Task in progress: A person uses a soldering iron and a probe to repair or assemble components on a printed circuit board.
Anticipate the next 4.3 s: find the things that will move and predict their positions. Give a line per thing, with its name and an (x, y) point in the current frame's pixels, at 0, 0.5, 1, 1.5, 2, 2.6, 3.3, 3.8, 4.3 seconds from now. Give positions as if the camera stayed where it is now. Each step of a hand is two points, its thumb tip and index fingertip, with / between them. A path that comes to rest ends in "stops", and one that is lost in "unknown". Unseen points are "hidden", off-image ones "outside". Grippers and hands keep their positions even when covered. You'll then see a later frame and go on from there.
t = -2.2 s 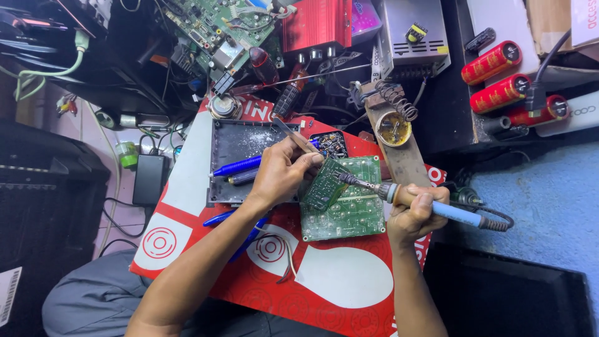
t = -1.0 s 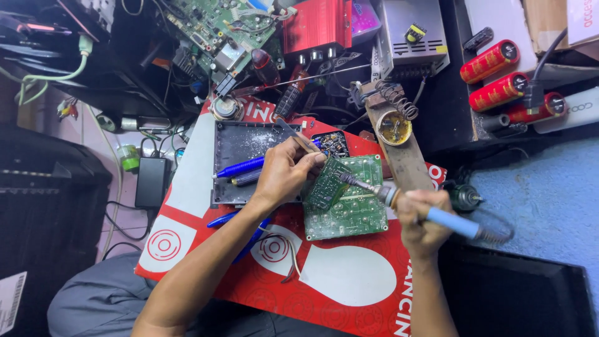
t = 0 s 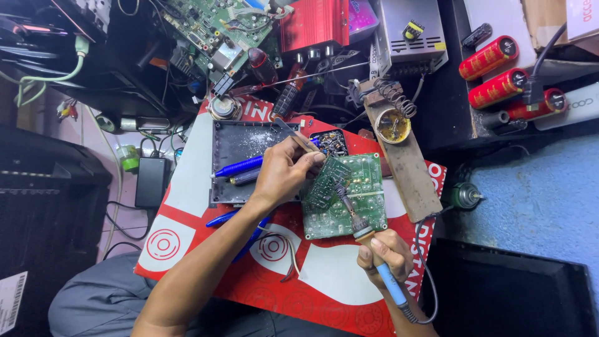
blue-handled soldering iron: (371, 245) (367, 244) (364, 245) (366, 244) (367, 244) (374, 240) (377, 238) stops
right hand: (364, 249)/(375, 246) (358, 247)/(372, 247) (357, 248)/(368, 248) (359, 248)/(370, 247) (359, 247)/(371, 245) (367, 244)/(380, 242) (373, 242)/(383, 239) stops

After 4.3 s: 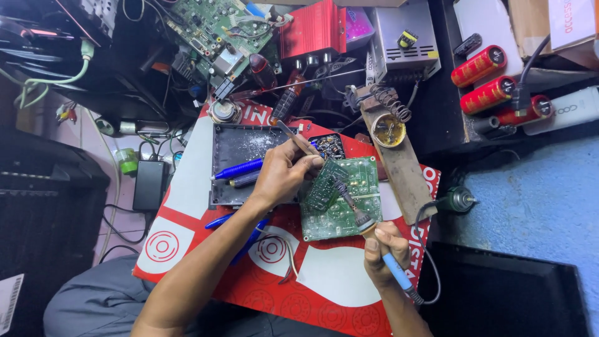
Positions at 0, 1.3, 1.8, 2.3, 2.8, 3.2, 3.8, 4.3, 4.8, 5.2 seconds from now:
blue-handled soldering iron: (373, 237) (381, 237) (387, 236) (388, 233) (384, 234) (379, 236) stops
right hand: (373, 240)/(380, 238) (384, 240)/(385, 236) (387, 236)/(388, 232) (393, 232)/(391, 230) (388, 233)/(389, 233) (381, 236)/(385, 237) (373, 239)/(379, 240) (379, 240)/(383, 239) stops

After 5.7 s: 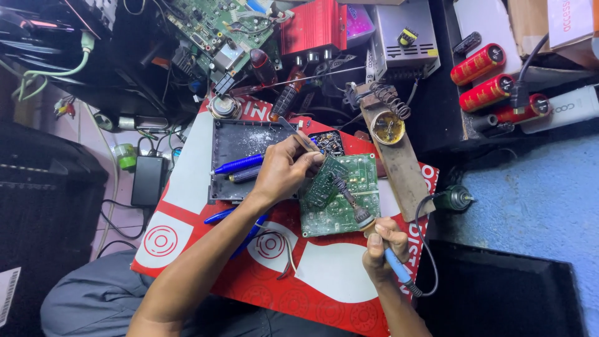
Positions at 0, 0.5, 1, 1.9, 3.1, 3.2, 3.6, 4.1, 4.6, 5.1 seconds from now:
right hand: (377, 235)/(381, 236) (379, 236)/(381, 235) (379, 235)/(381, 236) (380, 237)/(382, 235) (382, 236)/(384, 234) (383, 237)/(384, 234) (380, 238)/(384, 236) (361, 244)/(366, 241) stops

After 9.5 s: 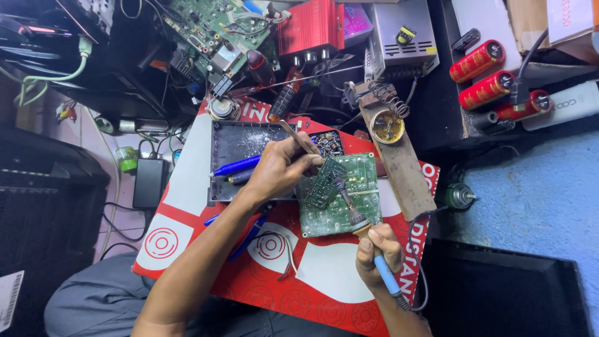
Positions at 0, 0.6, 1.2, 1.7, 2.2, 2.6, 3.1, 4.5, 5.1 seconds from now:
blue-handled soldering iron: (366, 236) (369, 235) (367, 234) (367, 235) (367, 234) (384, 216) (353, 166) (395, 178) (411, 193)
small green and tan circuit board: (324, 183) (324, 184) (325, 183) (325, 183) (325, 182) (325, 184) (326, 184) (359, 184) (364, 196)
metal tweezers: (299, 139) (299, 140) (299, 138) (299, 138) (299, 137) (300, 140) (300, 139) (323, 234) (329, 248)
left hand: (320, 156)/(318, 161) (322, 158)/(318, 162) (320, 155)/(318, 161) (321, 156)/(318, 160) (319, 156)/(318, 161) (320, 158)/(319, 161) (324, 157)/(320, 157) (345, 207)/(346, 204) (349, 228)/(345, 225)
right hand: (368, 240)/(372, 240) (372, 239)/(374, 239) (370, 239)/(373, 240) (369, 240)/(373, 241) (369, 239)/(373, 239) (378, 224)/(384, 214) (310, 219)/(342, 172) (341, 211)/(382, 195) (369, 196)/(391, 210)

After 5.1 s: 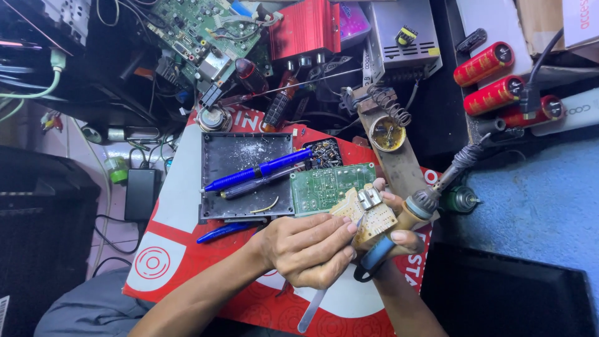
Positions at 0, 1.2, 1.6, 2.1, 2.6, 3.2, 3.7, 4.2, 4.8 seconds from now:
blue-handled soldering iron: (415, 212) (407, 210) (402, 208) (391, 203) (379, 190) (373, 184) (371, 185) (361, 178) (359, 180)
small green and tan circuit board: (365, 214) (362, 209) (359, 207) (356, 205) (341, 210) (336, 201) (333, 198) (329, 195) (320, 192)
metal tweezers: (328, 277) (331, 271) (331, 270) (323, 268) (297, 219) (298, 171) (287, 155) (287, 151) (288, 149)
left hand: (350, 255)/(345, 252) (349, 255)/(347, 248) (350, 255)/(346, 247) (343, 244)/(339, 240) (330, 208)/(333, 206) (318, 174)/(317, 175) (316, 165)/(315, 164) (314, 162)/(314, 162) (311, 162)/(312, 162)
right hand: (370, 214)/(394, 231) (367, 214)/(390, 229) (374, 226)/(386, 232) (355, 221)/(377, 222) (345, 243)/(367, 198) (315, 234)/(362, 205) (316, 227)/(364, 205) (312, 221)/(353, 198) (324, 215)/(348, 193)

